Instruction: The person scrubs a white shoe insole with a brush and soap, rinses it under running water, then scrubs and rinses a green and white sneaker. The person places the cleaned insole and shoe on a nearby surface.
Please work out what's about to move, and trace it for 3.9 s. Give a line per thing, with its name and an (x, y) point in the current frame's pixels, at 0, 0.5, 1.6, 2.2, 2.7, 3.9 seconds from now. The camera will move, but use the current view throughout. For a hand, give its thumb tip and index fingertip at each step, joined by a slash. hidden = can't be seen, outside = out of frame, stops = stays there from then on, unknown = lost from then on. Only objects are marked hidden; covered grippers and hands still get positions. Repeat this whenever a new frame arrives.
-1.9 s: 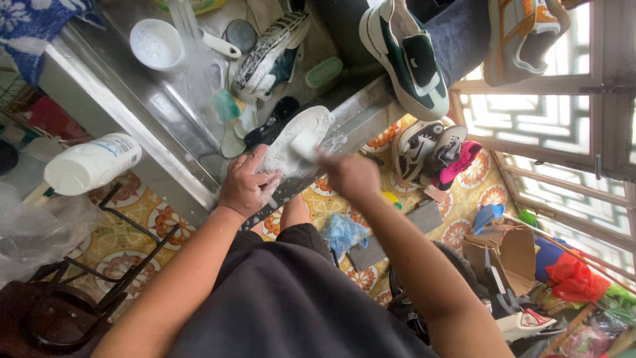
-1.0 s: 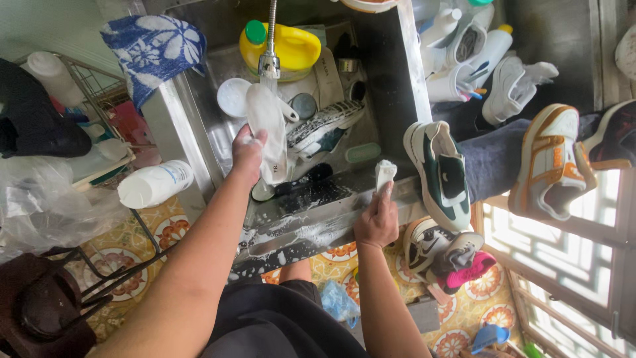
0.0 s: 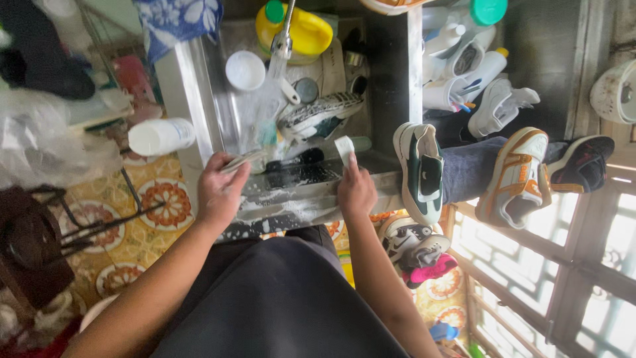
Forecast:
white shoe insole: (248, 158) (213, 214) (224, 208) (257, 216) (272, 216) (290, 243)
white scrub brush: (346, 153) (353, 136) hidden hidden hidden hidden
green and yellow sponge: (266, 134) (264, 133) (257, 107) (277, 224) (292, 230) (316, 252)
left hand: (248, 164)/(243, 164) (206, 238)/(182, 227) (222, 236)/(195, 203) (260, 225)/(269, 198) (283, 228)/(295, 204) (307, 259)/(314, 225)
right hand: (347, 172)/(352, 155) (265, 141)/(271, 135) (257, 112)/(261, 99) (272, 209)/(264, 193) (293, 217)/(282, 208) (307, 237)/(295, 228)

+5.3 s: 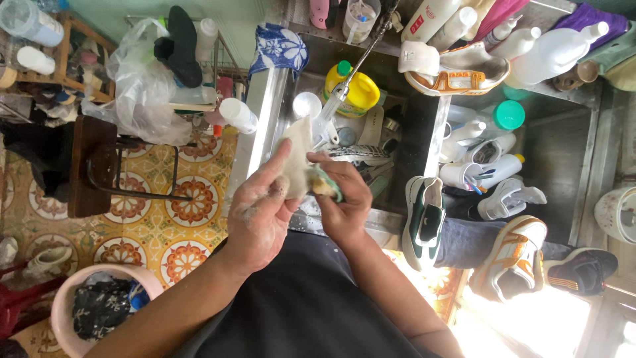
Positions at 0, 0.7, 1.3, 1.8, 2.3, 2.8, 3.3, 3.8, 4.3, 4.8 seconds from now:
white shoe insole: (296, 157) (314, 171) (319, 168) (314, 166) (321, 160) (307, 174) (289, 175) (292, 186) (292, 196) (276, 195)
green and yellow sponge: (323, 184) (336, 184) (337, 191) (350, 171) (351, 167) (337, 173) (341, 177) (317, 190) (325, 184) (305, 199)
left hand: (282, 182)/(289, 141) (272, 174)/(311, 158) (271, 170)/(319, 153) (267, 172)/(309, 155) (275, 213)/(297, 203) (275, 136)/(268, 104) (272, 196)/(268, 163) (287, 208)/(303, 185) (280, 215)/(302, 192) (286, 213)/(302, 203)
right hand: (321, 184)/(318, 170) (332, 189)/(334, 171) (336, 198)/(328, 180) (342, 176)/(350, 154) (345, 168)/(332, 159) (327, 190)/(324, 163) (320, 178)/(324, 166) (304, 202)/(304, 183) (311, 195)/(305, 179) (301, 205)/(291, 186)

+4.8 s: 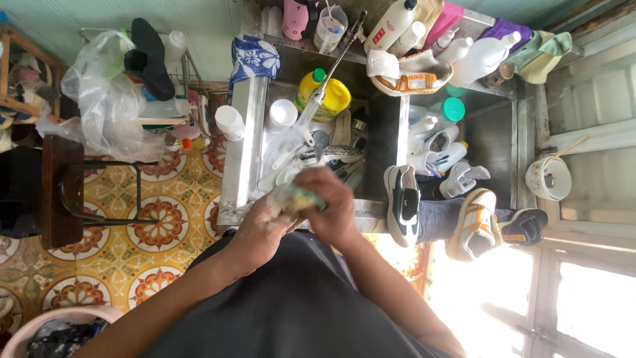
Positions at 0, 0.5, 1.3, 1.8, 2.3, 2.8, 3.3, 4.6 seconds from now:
white shoe insole: (280, 199) (282, 195) (300, 173) (297, 149) (313, 129) (264, 187) (256, 196) (253, 203)
green and yellow sponge: (303, 200) (297, 211) (359, 192) (346, 185) (337, 180) stops
green and white sneaker with patterned sole: (339, 155) (339, 155) (339, 155) (339, 155) (339, 155) (339, 155) (339, 155) (328, 137)
left hand: (293, 214)/(304, 203) (290, 214)/(303, 193) (284, 189)/(291, 175) (293, 144)/(294, 146) (310, 141)/(309, 134) (252, 199)/(246, 198) (241, 209)/(238, 207) (241, 214)/(238, 212)
right hand: (305, 204)/(296, 188) (312, 207)/(300, 196) (358, 193)/(363, 185) (328, 176)/(328, 173) (302, 155)/(296, 153) (295, 141)/(292, 136) (284, 146)/(289, 150) (304, 150)/(314, 140)

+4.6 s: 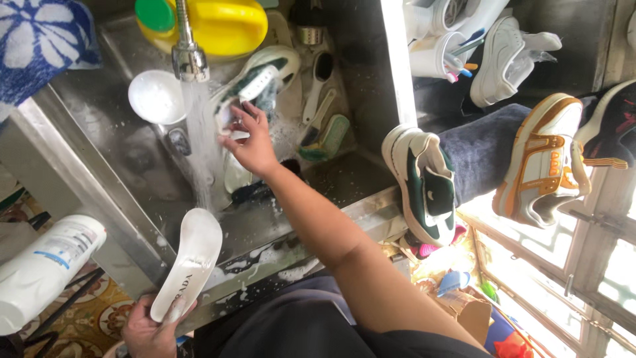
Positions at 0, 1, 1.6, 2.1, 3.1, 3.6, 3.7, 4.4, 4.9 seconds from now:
white shoe insole: (191, 264) (196, 256) (187, 262) (195, 282) (203, 264) (205, 271) (200, 269) (206, 269) (199, 266)
white scrub brush: hidden (260, 122) (182, 118) (227, 259) (220, 275) (225, 299) (223, 271) (229, 296) (238, 287)
green and white sneaker with patterned sole: (256, 87) (238, 80) stops
left hand: (180, 298)/(176, 295) (185, 292)/(182, 286) (175, 294)/(175, 286) (199, 307)/(187, 277) (225, 292)/(197, 263) (224, 299)/(193, 265) (226, 294)/(194, 267) (226, 298)/(195, 268) (225, 303)/(194, 267)
right hand: (225, 139)/(234, 110) (251, 121)/(249, 115) (167, 123)/(168, 115) (252, 260)/(249, 247) (238, 286)/(226, 281) (247, 291)/(227, 290) (246, 287)/(232, 275) (244, 288)/(234, 286) (259, 281)/(242, 273)

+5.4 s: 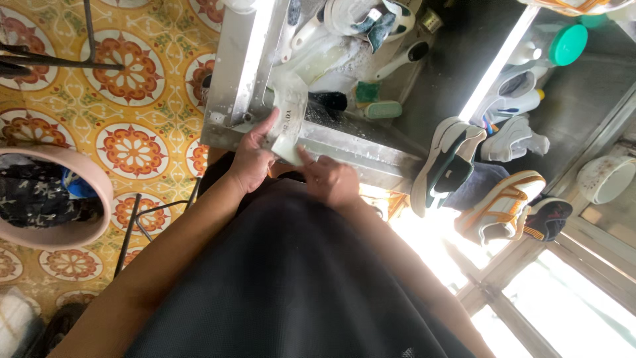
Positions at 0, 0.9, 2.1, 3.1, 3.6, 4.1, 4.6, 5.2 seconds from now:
white shoe insole: (287, 112) (287, 115) (287, 112) (283, 116) (283, 117) (283, 124) (292, 119) (292, 137)
white scrub brush: (289, 152) (293, 139) (297, 151) (303, 138) (305, 133) (300, 125) (302, 128) (310, 130)
left hand: (278, 150)/(278, 108) (285, 150)/(280, 107) (282, 139)/(284, 107) (281, 147)/(282, 109) (278, 145)/(278, 115) (288, 149)/(276, 110) (286, 149)/(281, 111) (262, 166)/(275, 136)
right hand: (308, 163)/(303, 142) (307, 154)/(298, 134) (312, 162)/(310, 143) (315, 156)/(311, 138) (313, 152)/(312, 135) (308, 151)/(307, 134) (310, 139)/(318, 146) (312, 154)/(312, 136)

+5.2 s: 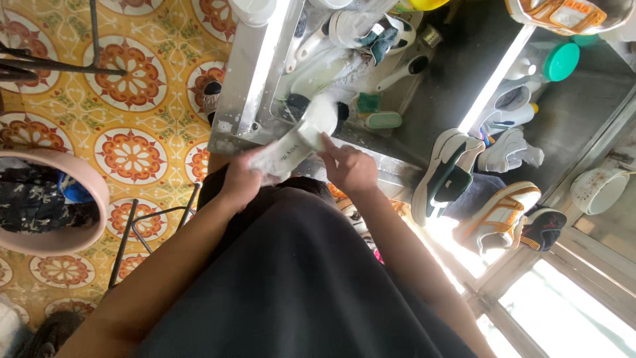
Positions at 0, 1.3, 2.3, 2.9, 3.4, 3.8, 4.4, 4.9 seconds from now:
white shoe insole: (295, 144) (331, 151) (329, 151) (337, 152) (334, 150) (330, 148) (334, 150) (335, 150)
white scrub brush: (313, 137) (344, 153) (374, 159) (381, 169) (325, 154) (364, 159) (315, 146) (337, 157)
left hand: (265, 172)/(278, 143) (293, 141)/(311, 123) (294, 139)/(308, 121) (296, 139)/(310, 120) (296, 138)/(310, 119) (295, 137)/(311, 118) (292, 137)/(311, 119) (290, 142)/(312, 134)
right hand: (314, 162)/(314, 144) (344, 176)/(350, 159) (356, 166)/(351, 168) (365, 174)/(361, 177) (338, 174)/(338, 159) (353, 173)/(353, 164) (324, 176)/(328, 163) (348, 174)/(345, 163)

